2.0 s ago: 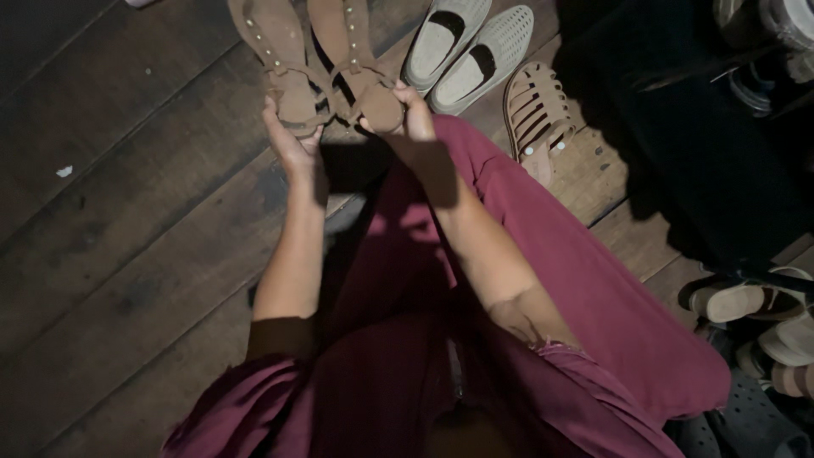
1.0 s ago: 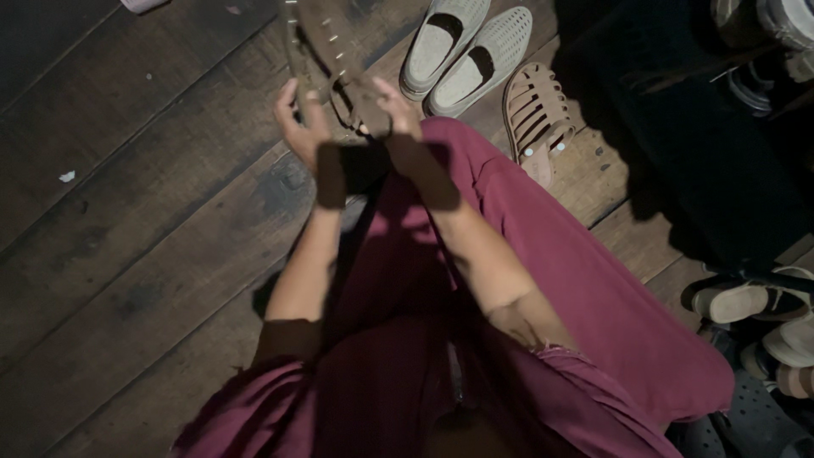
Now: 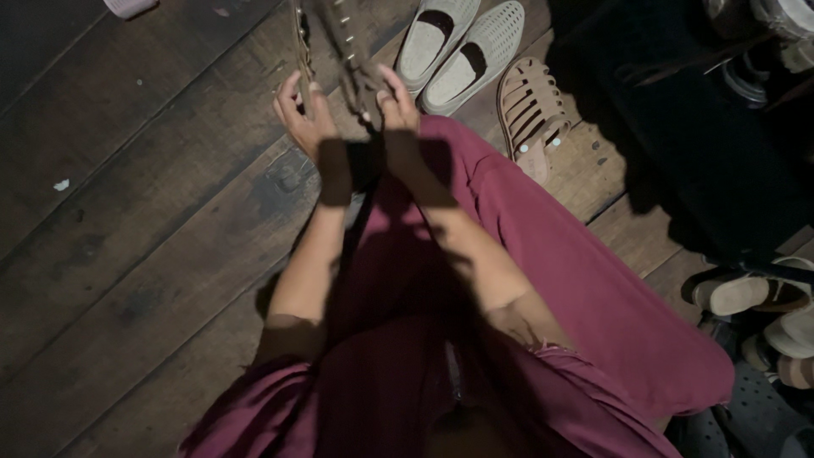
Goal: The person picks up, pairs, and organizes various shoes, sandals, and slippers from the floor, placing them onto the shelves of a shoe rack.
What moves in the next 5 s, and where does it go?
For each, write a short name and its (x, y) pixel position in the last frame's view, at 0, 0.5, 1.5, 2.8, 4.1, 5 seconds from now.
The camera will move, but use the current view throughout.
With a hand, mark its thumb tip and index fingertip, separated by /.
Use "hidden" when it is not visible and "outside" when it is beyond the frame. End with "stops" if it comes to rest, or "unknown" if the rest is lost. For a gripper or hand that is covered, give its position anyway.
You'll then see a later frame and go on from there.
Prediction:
brown studded thong sandal: (303, 57) (294, 62) (290, 89) (332, 39) stops
brown studded thong sandal: (352, 61) (371, 56) (312, 86) (351, 44) stops
tan caged sandal: (532, 112) (532, 112) (532, 112) (562, 114) (736, 289) (804, 364)
tan caged sandal: (797, 371) (797, 371) (797, 371) (797, 371) (797, 371) (751, 385)
left hand: (315, 88)/(301, 75) (296, 99)/(297, 86) (304, 129)/(297, 121) (532, 143)/(514, 110) (669, 266)/(684, 251) (728, 331)/(755, 320)
right hand: (381, 96)/(377, 72) (404, 85)/(390, 59) (344, 133)/(341, 104) (692, 243)/(695, 230) (757, 304)/(748, 295) (748, 395)/(738, 382)

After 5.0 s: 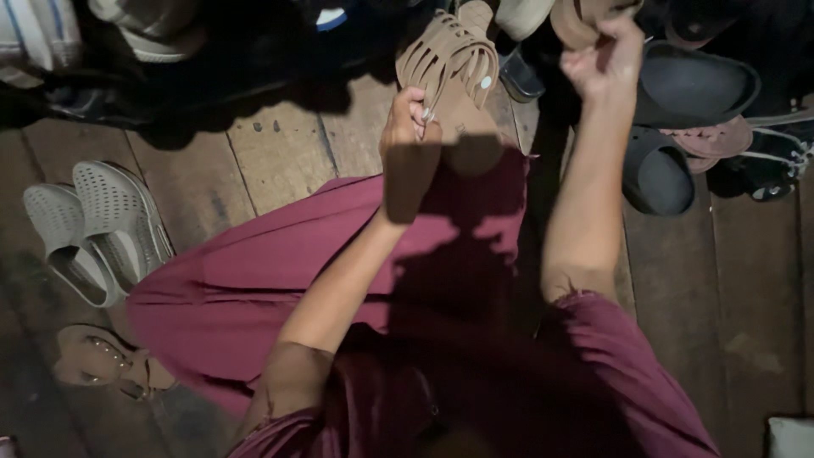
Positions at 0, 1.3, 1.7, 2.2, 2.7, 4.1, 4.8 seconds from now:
tan caged sandal: (454, 87) (186, 116) (183, 106) (178, 108) (124, 94) (143, 93) (143, 93)
tan caged sandal: (590, 19) (243, 96) (215, 92) (207, 84) (201, 55) hidden hidden
light gray perforated slip-on shoe: (70, 242) (70, 242) (70, 242) (70, 242) (70, 242) (64, 275) (82, 268)
left hand: (429, 120)/(418, 91) (155, 118)/(148, 111) (161, 113)/(137, 98) (165, 123)/(171, 114) (124, 104)/(112, 95) (72, 316)/(42, 325) (111, 297)/(95, 296)
right hand: (608, 22)/(597, 17) (281, 91)/(283, 88) (243, 76)/(241, 83) (237, 89)/(242, 71) (220, 63)/(218, 62) (135, 236)/(124, 232) (160, 251)/(160, 257)

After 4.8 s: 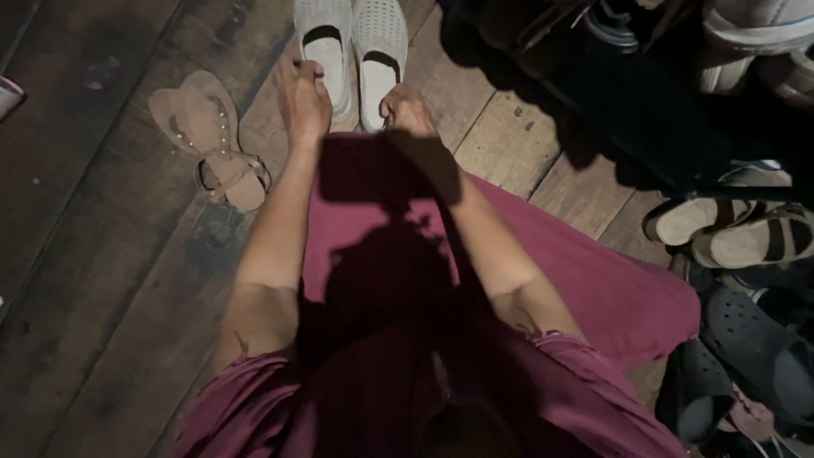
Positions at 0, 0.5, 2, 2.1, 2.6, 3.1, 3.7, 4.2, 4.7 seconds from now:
tan caged sandal: (534, 45) hidden hidden hidden (539, 80) (575, 113) (567, 116) stops
light gray perforated slip-on shoe: (324, 38) (340, 27) (359, 26) (359, 26) (359, 26) (359, 26) (348, 36) (370, 49) (503, 81)
light gray perforated slip-on shoe: (380, 53) (389, 48) (406, 51) (406, 51) (406, 51) (406, 51) (401, 51) (434, 77) (588, 107)
left hand: (319, 85)/(316, 72) (376, 84)/(353, 62) (530, 19)/outside (515, 9)/(499, 2) (521, 75)/(517, 78) (564, 108)/(562, 81) (380, 113)/(365, 102) (387, 91)/(372, 83) (512, 140)/(503, 125)
right hand: (394, 111)/(388, 114) (412, 114)/(402, 105) (599, 62)/(594, 60) (597, 60)/(594, 57) (626, 111)/(630, 104) (643, 153)/(650, 148) (426, 139)/(427, 119) (447, 139)/(454, 122) (583, 167)/(597, 162)

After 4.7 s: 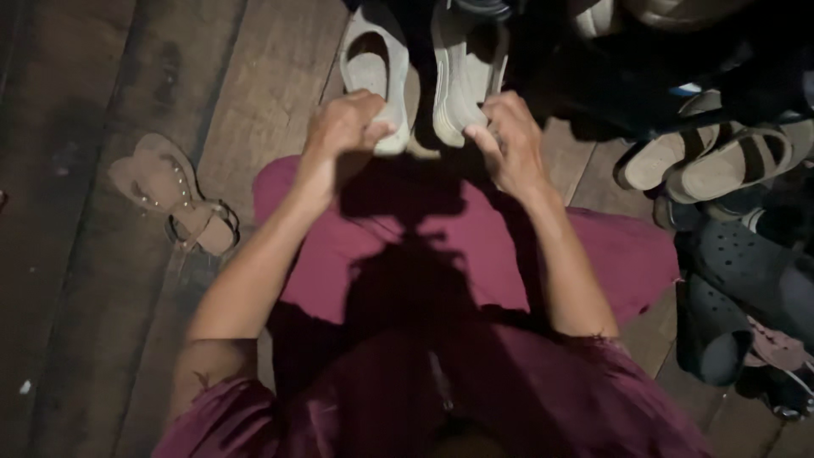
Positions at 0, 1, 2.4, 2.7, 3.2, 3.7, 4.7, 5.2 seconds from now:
tan caged sandal: hidden hidden (544, 74) (584, 236) stops
light gray perforated slip-on shoe: (375, 74) outside (459, 156) stops
light gray perforated slip-on shoe: (467, 70) (473, 25) (487, 171) stops
dark gray clog: (761, 276) (761, 276) (761, 276) (761, 276) (761, 276) (761, 276) (809, 443) (686, 350)
left hand: (391, 127)/(376, 117) (426, 19)/outside (433, 88)/(428, 63) (429, 201)/(435, 174) (476, 246)/(475, 225) (565, 363)/(576, 339) (596, 359)/(603, 353) (602, 343)/(580, 308)
right hand: (470, 130)/(483, 121) (466, 58)/(472, 64) (522, 68)/(531, 69) (570, 214)/(586, 198) (702, 296)/(705, 310) (701, 379)/(704, 370) (694, 379)/(720, 381) (630, 343)/(631, 339)

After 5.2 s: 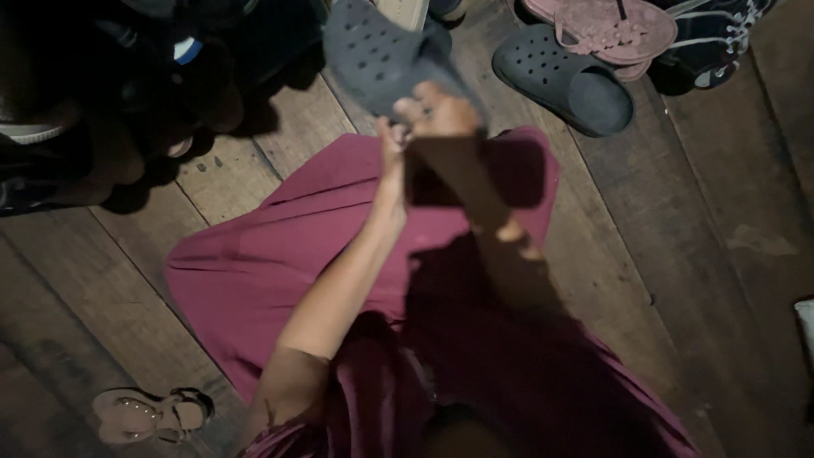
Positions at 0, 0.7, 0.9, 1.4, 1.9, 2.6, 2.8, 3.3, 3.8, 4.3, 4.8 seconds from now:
dark gray clog: (397, 70) (351, 85) (347, 88) (308, 92) (269, 47) (262, 37) (270, 33) (264, 29) (252, 19) (241, 51) (241, 51)
dark gray clog: (562, 80) (572, 68) (568, 69) (534, 39) (298, 26) outside outside outside outside (302, 23) (302, 23)
left hand: (410, 123)/(393, 109) (356, 136)/(330, 120) (346, 133)/(319, 111) (289, 127)/(263, 110) (224, 39)/(245, 60) (216, 27)/(211, 18) (226, 19)/(220, 10) (244, 40)/(227, 23) (236, 42)/(213, 32) (371, 55)/(369, 39) (518, 77)/(519, 68)
right hand: (401, 105)/(417, 95) (587, 126)/(626, 85) (589, 128)/(622, 98) (596, 91)/(613, 86) (365, 67)/(382, 56) (263, 17)/outside (269, 20)/outside (277, 16)/outside (257, 39)/(260, 6) (391, 45)/(382, 5) (634, 44)/(659, 33)

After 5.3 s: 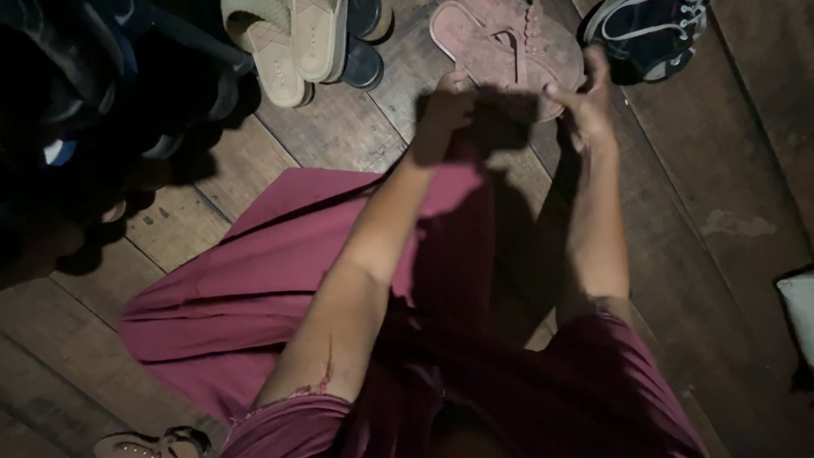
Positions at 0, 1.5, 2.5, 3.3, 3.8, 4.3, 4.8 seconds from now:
pair of pink flip-flops: (511, 53) (96, 397) (174, 430) (178, 445) stops
left hand: (474, 93)/(467, 77) outside/(105, 424) (172, 404)/(150, 401) (165, 426)/(156, 423) (72, 329)/(31, 323) (259, 87)/(236, 59) outside
right hand: (548, 91)/(584, 48) (135, 391)/(114, 373) (194, 377)/(172, 360) (194, 358)/(179, 347) (71, 326)/(54, 293) (285, 53)/(279, 26) outside

